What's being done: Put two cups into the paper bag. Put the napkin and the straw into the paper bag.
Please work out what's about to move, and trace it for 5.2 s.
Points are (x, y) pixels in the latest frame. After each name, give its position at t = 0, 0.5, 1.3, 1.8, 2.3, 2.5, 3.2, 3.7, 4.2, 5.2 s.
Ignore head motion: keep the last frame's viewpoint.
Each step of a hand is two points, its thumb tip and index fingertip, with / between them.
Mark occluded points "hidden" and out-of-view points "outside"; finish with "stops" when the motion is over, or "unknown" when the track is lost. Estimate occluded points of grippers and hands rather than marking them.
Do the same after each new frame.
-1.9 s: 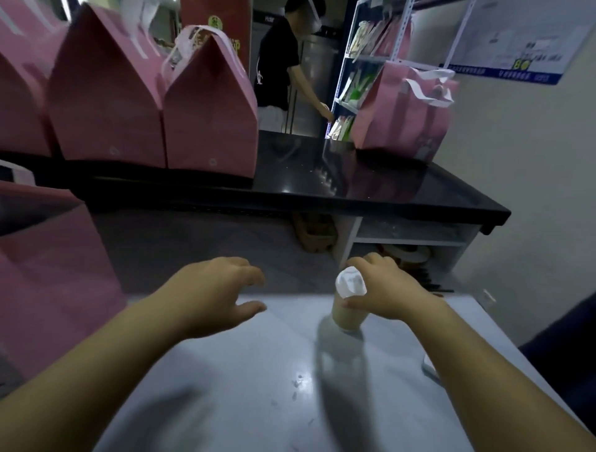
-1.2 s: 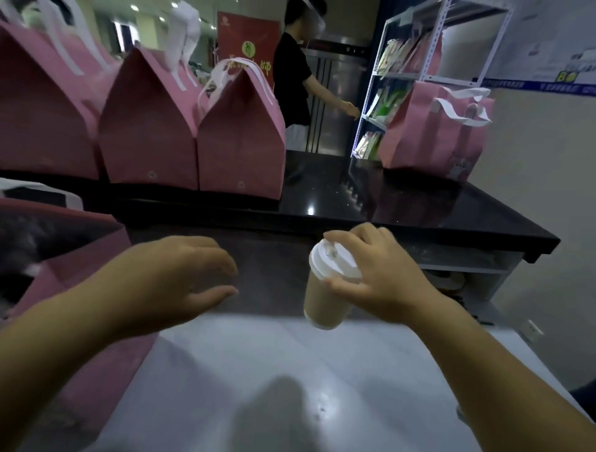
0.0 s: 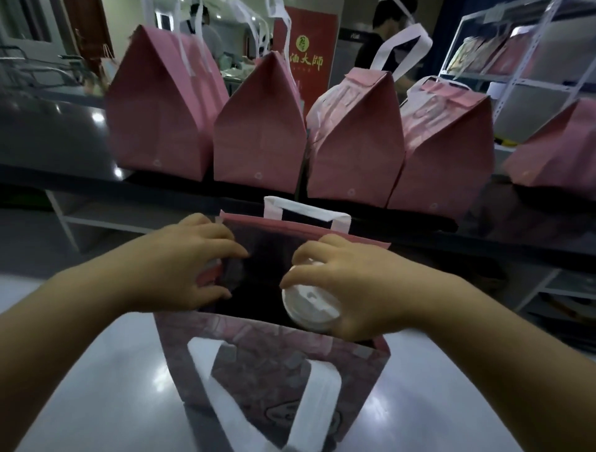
paper cup with white lid: (310, 304) (277, 307) (294, 325) (296, 327) (314, 314) (314, 314) hidden hidden hidden hidden
pink cat-print bag with white handles: (270, 349) (284, 374) (292, 373) (289, 358) (270, 324) stops
left hand: (233, 301)/(257, 252) (231, 371)/(264, 231) (238, 361)/(263, 230) (249, 327)/(260, 221) (298, 280)/(305, 231) (433, 320)/(404, 264) outside outside outside outside
right hand: (321, 322)/(274, 279) (276, 328)/(251, 274) (310, 344)/(281, 296) (307, 339)/(282, 300) (342, 287)/(329, 256) (447, 311)/(427, 265) outside outside outside outside

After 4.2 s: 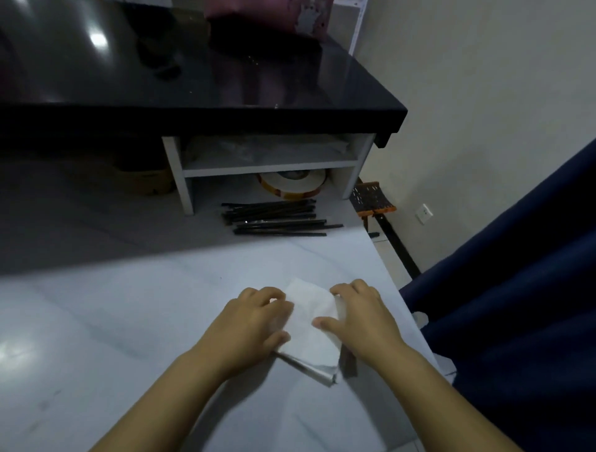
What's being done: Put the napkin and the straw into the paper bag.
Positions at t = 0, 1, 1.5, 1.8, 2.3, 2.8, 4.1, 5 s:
white napkin: (307, 326) (310, 334) (314, 331) (310, 314) (282, 284) (281, 288) (78, 355) hidden
black wrapped straws: (287, 230) (287, 230) (287, 230) (287, 230) (287, 234) (288, 246) (159, 234) hidden
left hand: (291, 329)/(297, 296) (285, 316)/(299, 315) (294, 310)/(298, 311) (291, 290)/(295, 281) (271, 268)/(263, 232) (268, 273)/(265, 260) (33, 344)/(35, 339) unknown
right hand: (312, 315)/(329, 286) (326, 304)/(330, 288) (335, 293)/(341, 293) (327, 279)/(331, 282) (313, 236)/(327, 222) (324, 256)/(325, 251) (222, 236)/(227, 245) unknown

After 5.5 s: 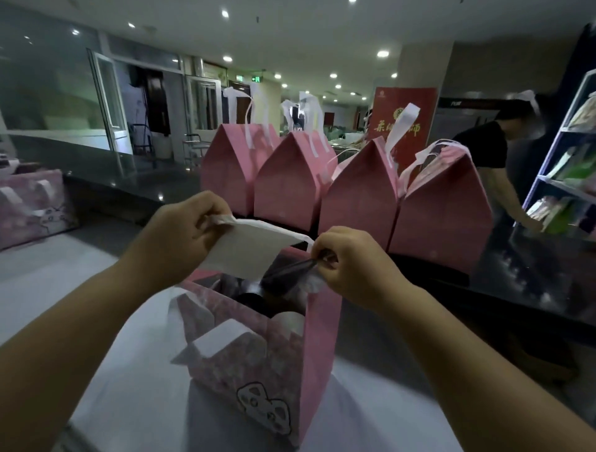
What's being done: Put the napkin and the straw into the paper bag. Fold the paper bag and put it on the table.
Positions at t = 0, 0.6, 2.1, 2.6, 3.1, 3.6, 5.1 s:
pink cat-print bag with white handles: (261, 345) (261, 345) (273, 339) (281, 345) (281, 349) (278, 355) (278, 363)
white napkin: (251, 247) (236, 264) (228, 282) hidden hidden hidden hidden
left hand: (227, 226)/(229, 221) (234, 246)/(231, 245) (197, 284)/(214, 250) (220, 299)/(239, 269) (221, 298)/(232, 277) (221, 291)/(241, 279) (236, 300)/(242, 284)
right hand: (323, 257)/(314, 255) (290, 267)/(286, 251) (251, 283)/(298, 269) (266, 317)/(280, 309) (285, 315)/(286, 301) (283, 314)/(287, 291) (273, 303)/(282, 298)

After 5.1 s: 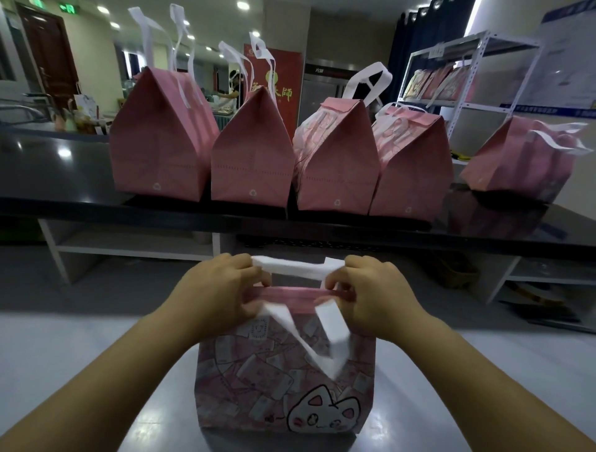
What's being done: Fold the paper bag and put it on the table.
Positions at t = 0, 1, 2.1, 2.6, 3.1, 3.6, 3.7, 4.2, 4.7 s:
pink cat-print bag with white handles: (287, 356) (278, 364) outside outside outside outside outside (5, 131) (47, 127)
left hand: (271, 308)/(267, 287) (229, 304)/(241, 299) (59, 376)/(106, 345) outside outside outside outside outside (27, 143)/(28, 117)
right hand: (320, 296)/(323, 288) (352, 305)/(341, 301) (335, 331)/(325, 333) (29, 200)/(41, 193) outside outside outside (37, 135)/(38, 104) (75, 127)/(85, 112)

